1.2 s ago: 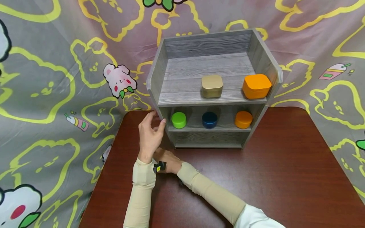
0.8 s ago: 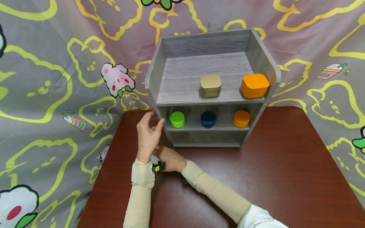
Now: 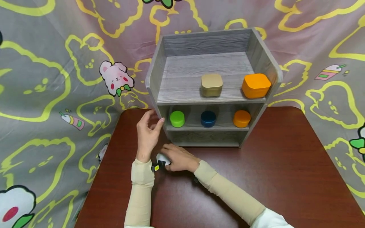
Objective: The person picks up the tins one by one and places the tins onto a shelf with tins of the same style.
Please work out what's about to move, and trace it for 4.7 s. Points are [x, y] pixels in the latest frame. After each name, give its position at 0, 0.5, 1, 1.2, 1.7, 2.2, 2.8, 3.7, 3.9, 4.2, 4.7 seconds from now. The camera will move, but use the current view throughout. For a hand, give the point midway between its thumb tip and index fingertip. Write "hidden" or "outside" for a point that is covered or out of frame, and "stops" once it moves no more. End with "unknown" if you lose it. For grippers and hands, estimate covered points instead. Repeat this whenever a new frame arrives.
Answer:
silver square tin: [164, 160] [171, 160] [176, 161] [176, 160] [176, 160] [174, 160] [172, 158] [168, 147] [167, 143] [165, 136] [160, 121]
right hand: [163, 161] [169, 162] [173, 162] [174, 162] [175, 162] [172, 161] [170, 160] [165, 149] [164, 144] [163, 138] [157, 123]

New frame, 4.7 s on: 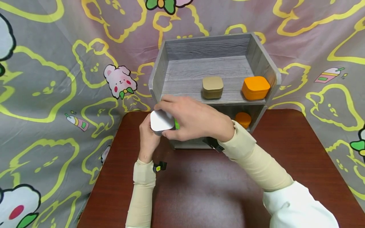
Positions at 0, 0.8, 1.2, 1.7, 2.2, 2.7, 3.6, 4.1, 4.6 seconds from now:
silver square tin: [163, 122] [167, 95] [167, 90] stops
right hand: [160, 123] [165, 96] [168, 91] [173, 87] [172, 88] [171, 89] [168, 80] [169, 85] [171, 112]

